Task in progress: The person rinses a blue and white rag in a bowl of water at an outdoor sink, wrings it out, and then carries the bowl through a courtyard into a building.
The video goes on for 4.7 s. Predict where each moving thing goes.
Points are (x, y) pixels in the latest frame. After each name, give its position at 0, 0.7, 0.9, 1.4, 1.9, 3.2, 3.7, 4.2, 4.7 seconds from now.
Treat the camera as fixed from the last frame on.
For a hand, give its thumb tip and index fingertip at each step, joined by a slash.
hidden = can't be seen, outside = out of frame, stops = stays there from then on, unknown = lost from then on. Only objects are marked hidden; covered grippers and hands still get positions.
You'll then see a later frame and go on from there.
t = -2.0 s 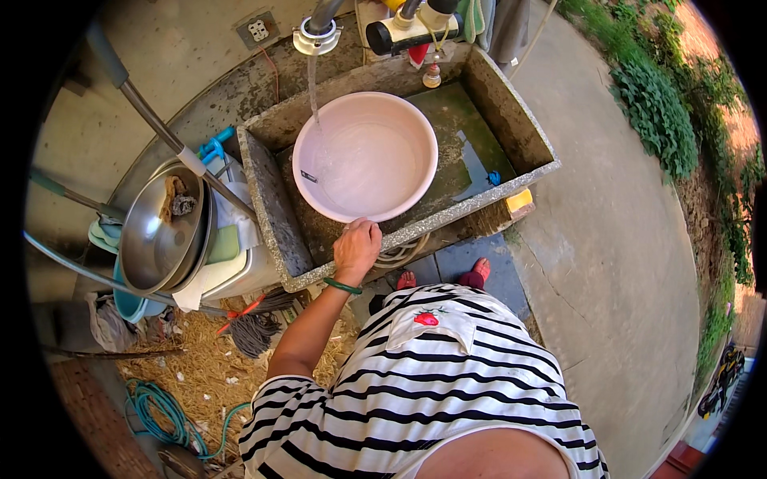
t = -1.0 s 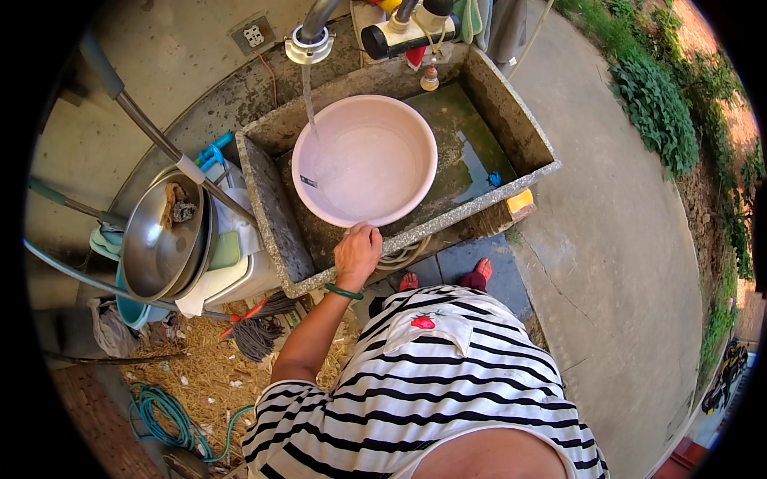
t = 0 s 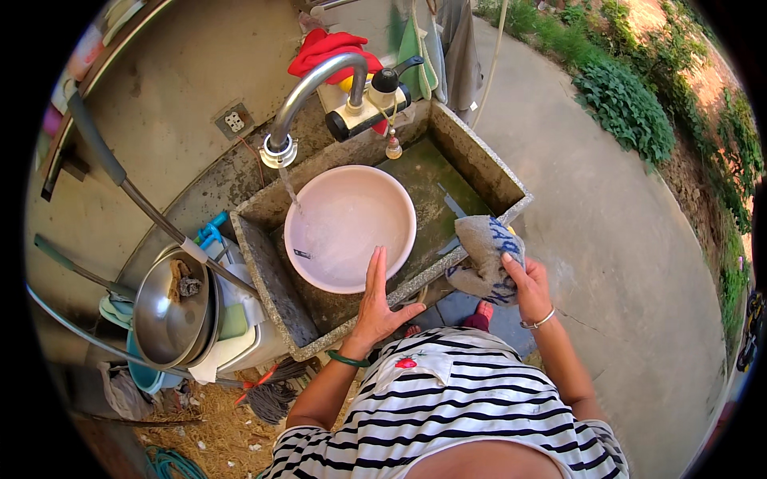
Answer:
pink plastic basin: (350, 229) (350, 229) (350, 229) (350, 229) (350, 229) (352, 232) (360, 243) (344, 244) (341, 256)
blue and white rag: (485, 259) (359, 310) (337, 336) (339, 337) (341, 335) (322, 279) (324, 292) (295, 293) (250, 308)
black faucet lever handle: (407, 63) (407, 63) (398, 71) (403, 77) (400, 84) (414, 93) stops
left hand: (421, 301)/(382, 249) (346, 326)/(341, 305) (307, 332)/(317, 315) (310, 331)/(320, 321) (308, 331)/(322, 320) (308, 256)/(296, 269) (301, 262)/(287, 270) (281, 269)/(275, 271) (232, 279)/(229, 274)
right hand: (505, 258)/(493, 266) (438, 78)/(415, 34) (423, 92)/(401, 55) (428, 99)/(414, 63) (423, 112)/(419, 73) (456, 201)/(452, 192) (388, 190)/(395, 191) (392, 190)/(395, 196) (400, 200)/(393, 201)

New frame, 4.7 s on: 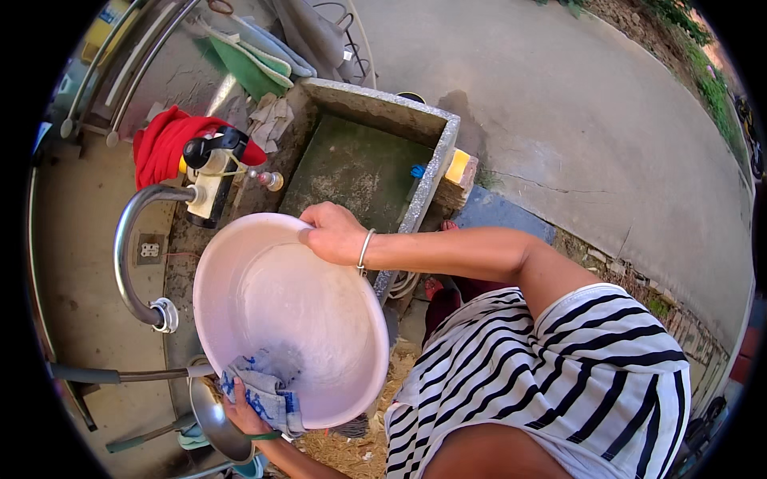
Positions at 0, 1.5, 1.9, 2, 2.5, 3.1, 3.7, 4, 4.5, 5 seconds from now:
pink plastic basin: (291, 321) (615, 65) (607, 33) (595, 18) outside outside outside outside outside outside
blue and white rag: (266, 387) (578, 49) (574, 14) (564, 1) outside outside outside outside outside outside
left hand: (237, 378)/(234, 372) (567, 24)/(555, 25) (574, 0)/(562, 2) outside outside outside outside outside outside outside
right hand: (307, 232)/(305, 233) (656, 66)/(652, 65) (648, 39)/(646, 41) (634, 21)/(633, 24) outside outside outside outside outside outside

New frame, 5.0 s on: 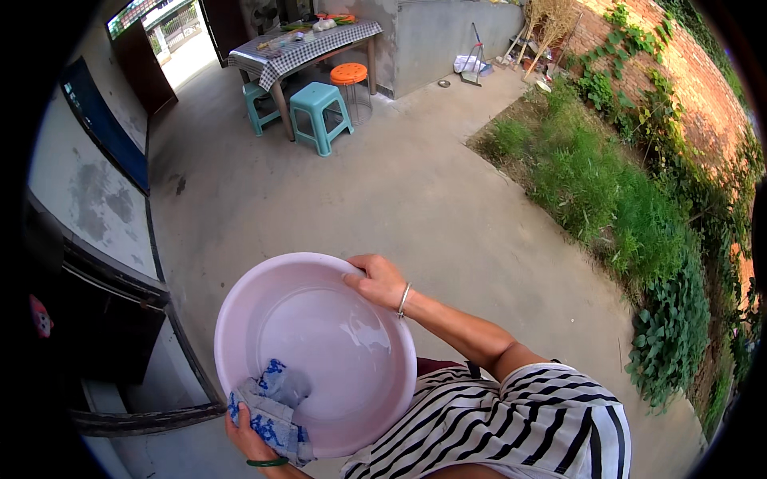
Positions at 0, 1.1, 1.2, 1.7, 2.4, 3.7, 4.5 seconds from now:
pink plastic basin: (315, 354) (189, 146) (184, 136) (180, 109) (179, 89) (182, 72) (181, 68)
blue and white rag: (272, 408) (164, 181) (160, 167) (161, 130) (164, 101) (171, 81) (172, 75)
left hand: (240, 401)/(237, 396) (151, 176)/(153, 181) (151, 162)/(153, 166) (156, 126)/(155, 131) (160, 98)/(160, 102) (169, 80)/(169, 82) (171, 74)/(171, 75)
right hand: (347, 275)/(346, 271) (214, 111)/(217, 115) (211, 103)/(213, 106) (205, 84)/(206, 87) (199, 71)/(201, 73) (195, 60)/(196, 61) (192, 58)/(193, 60)

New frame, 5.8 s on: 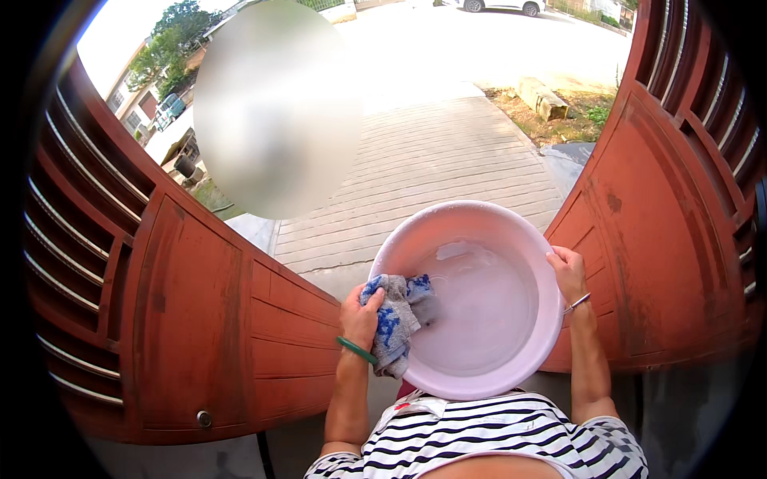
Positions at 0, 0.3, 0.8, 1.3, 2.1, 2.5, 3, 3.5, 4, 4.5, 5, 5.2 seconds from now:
pink plastic basin: (465, 299) (497, 205) (490, 137) (512, 115) (557, 106) (584, 109) (593, 119) (598, 124) (585, 141) (575, 158) stops
blue and white rag: (399, 319) (442, 213) (446, 140) (473, 110) (529, 97) (560, 99) (572, 111) (579, 119) (568, 138) (558, 157) (561, 156) (566, 155)
left hand: (379, 288)/(377, 283) (428, 188)/(422, 191) (441, 123)/(441, 127) (471, 94)/(469, 99) (529, 85)/(526, 89) (561, 90)/(559, 94) (571, 104)/(568, 105) (576, 113)/(573, 114) (564, 133)/(561, 133) (555, 153)/(551, 152) (560, 154)/(555, 153) (566, 154)/(562, 155)
right hand: (548, 252)/(542, 251) (557, 185)/(553, 187) (543, 129)/(542, 134) (555, 119)/(553, 124) (590, 119)/(589, 123) (612, 125)/(611, 129) (617, 133)/(617, 136) (619, 138)/(619, 141) (603, 152)/(604, 155) (592, 167)/(593, 170) stops

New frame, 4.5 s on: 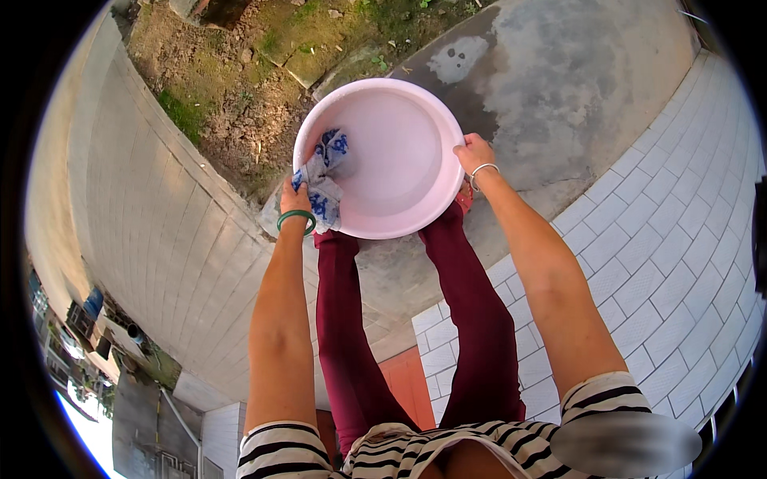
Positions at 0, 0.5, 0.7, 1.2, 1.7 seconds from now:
blue and white rag: (324, 176) (327, 178) (340, 181) (372, 175) (362, 146)
left hand: (304, 181)/(294, 176) (318, 186)/(306, 182) (335, 202)/(327, 197) (359, 210)/(352, 195) (388, 176)/(366, 146)
right hand: (458, 148)/(463, 143) (455, 164)/(460, 157) (458, 200)/(456, 196) (428, 250)/(420, 244) (391, 271)/(385, 266)

